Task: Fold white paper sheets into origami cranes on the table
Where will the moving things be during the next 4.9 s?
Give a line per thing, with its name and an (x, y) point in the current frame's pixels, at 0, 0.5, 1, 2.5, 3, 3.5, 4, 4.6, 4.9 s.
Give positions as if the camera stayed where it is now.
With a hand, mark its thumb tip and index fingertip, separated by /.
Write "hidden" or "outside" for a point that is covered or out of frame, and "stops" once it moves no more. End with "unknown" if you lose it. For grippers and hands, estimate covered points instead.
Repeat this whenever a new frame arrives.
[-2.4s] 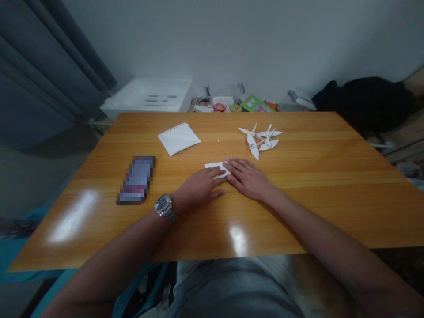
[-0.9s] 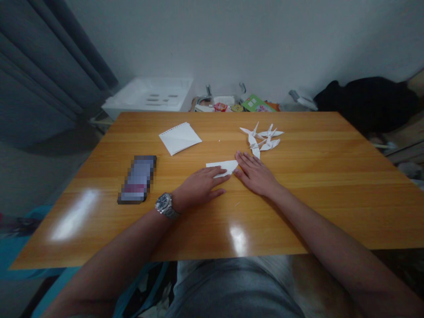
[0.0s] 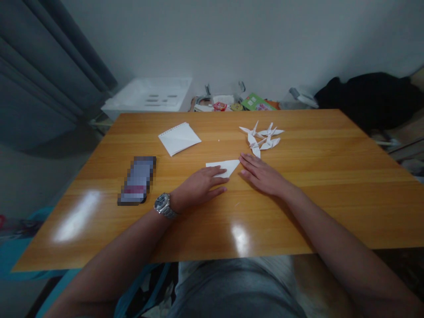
left hand: (226, 190)/(229, 181) (225, 190)/(229, 178) (225, 189)/(227, 173) (221, 180)/(224, 173) (221, 178)/(225, 174) (224, 182)/(226, 175) (224, 176)/(223, 176) (218, 164)/(215, 163) (217, 166)/(212, 163)
right hand: (242, 173)/(239, 159) (241, 173)/(239, 159) (242, 173)/(238, 161) (239, 181)/(234, 179) (238, 181)/(232, 178) (238, 178)/(234, 180) (239, 175)/(234, 170) (238, 171)/(237, 172) (241, 170)/(236, 168)

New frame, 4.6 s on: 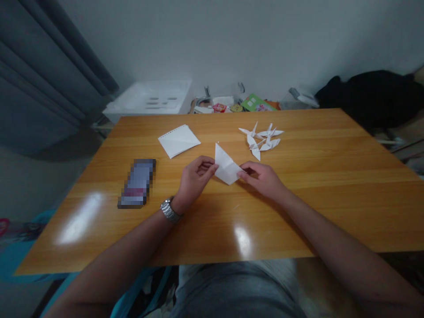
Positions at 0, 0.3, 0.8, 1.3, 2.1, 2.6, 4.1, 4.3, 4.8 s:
folded white paper triangle: (226, 167) (229, 170) (234, 174) (231, 173) (228, 173) (227, 173) (232, 178) stops
left hand: (218, 166)/(215, 165) (217, 168)/(212, 165) (226, 187)/(231, 176) (225, 186)/(229, 176) (224, 182)/(224, 175) (225, 182)/(225, 176) (231, 197)/(237, 190) stops
right hand: (238, 173)/(237, 174) (241, 171)/(237, 170) (245, 171)/(238, 169) (245, 169)/(239, 166) (241, 186)/(233, 181) (240, 180)/(237, 183) (241, 173)/(243, 174) stops

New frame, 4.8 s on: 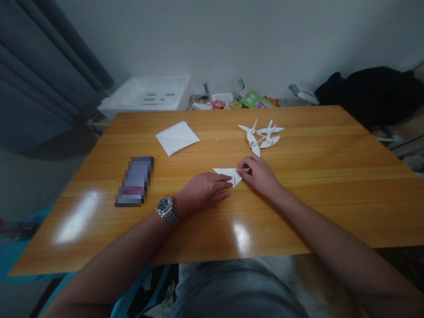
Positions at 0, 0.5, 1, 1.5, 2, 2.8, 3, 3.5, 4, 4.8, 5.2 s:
folded white paper triangle: (231, 175) (230, 175) (229, 174) (230, 174) (229, 174) (229, 174) (229, 172) (226, 167) stops
left hand: (229, 194)/(233, 187) (229, 194)/(233, 187) (229, 196)/(236, 186) (229, 195)/(236, 185) (229, 197)/(237, 186) (229, 201)/(239, 185) (228, 198)/(236, 183) (225, 192)/(232, 177) stops
right hand: (239, 170)/(241, 171) (238, 170)/(240, 170) (237, 169)/(239, 169) (237, 169)/(238, 169) (237, 169)/(238, 169) (237, 168)/(238, 170) (238, 167)/(237, 166) (239, 184)/(228, 172) (238, 187)/(228, 172) (243, 175)/(234, 164) (243, 174)/(234, 164)

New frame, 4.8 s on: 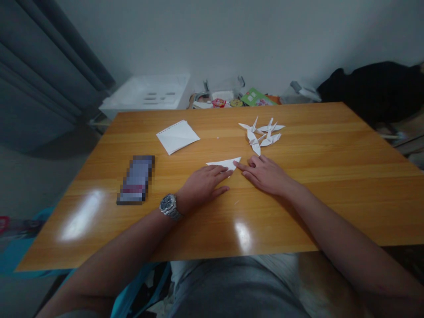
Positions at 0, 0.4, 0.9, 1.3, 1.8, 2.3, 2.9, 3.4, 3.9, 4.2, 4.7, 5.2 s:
left hand: (229, 189)/(232, 174) (228, 189)/(231, 174) (228, 189)/(231, 174) (228, 188)/(231, 174) (227, 190)/(232, 174) (226, 190)/(232, 175) (227, 192)/(233, 175) (227, 193)/(232, 175) (226, 192)/(232, 175) (225, 189)/(230, 172) (222, 180)/(220, 164) (221, 180)/(223, 166)
right hand: (243, 173)/(234, 163) (243, 173)/(234, 163) (249, 163)/(243, 154) (243, 172)/(235, 161) (240, 183)/(230, 168) (242, 174)/(236, 159) (242, 172)/(238, 156) (241, 178)/(233, 161) (240, 180)/(233, 161) (240, 178)/(233, 162) (238, 186)/(229, 170) (238, 185)/(227, 171)

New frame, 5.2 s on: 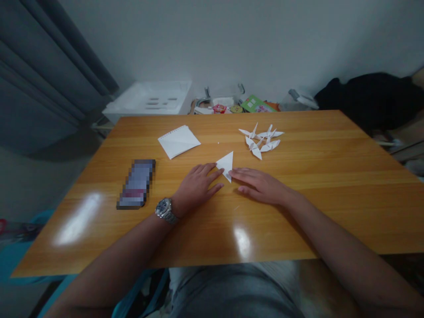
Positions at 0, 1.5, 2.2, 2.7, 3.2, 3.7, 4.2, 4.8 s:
folded white paper triangle: (226, 165) (224, 177) (226, 177) stops
left hand: (222, 185)/(224, 170) (222, 187)/(225, 176) (223, 186)/(226, 176) stops
right hand: (238, 190)/(228, 175) (240, 185)/(231, 182) (238, 184)/(230, 180) (238, 183)/(231, 179) (237, 184)/(231, 183) (236, 185)/(230, 182) (236, 180)/(232, 180) (235, 179)/(232, 180)

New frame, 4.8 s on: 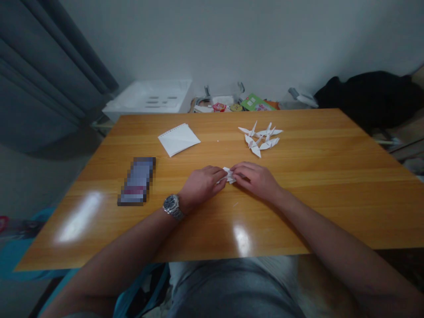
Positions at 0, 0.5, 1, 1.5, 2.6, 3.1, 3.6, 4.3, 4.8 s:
left hand: (226, 180)/(227, 176) (224, 178)/(224, 175) (221, 173)/(222, 171) (223, 173)/(224, 171) (220, 171)/(223, 170) (218, 172)/(221, 170) (220, 175)/(221, 173) (221, 174)/(225, 172) (225, 174)/(226, 165)

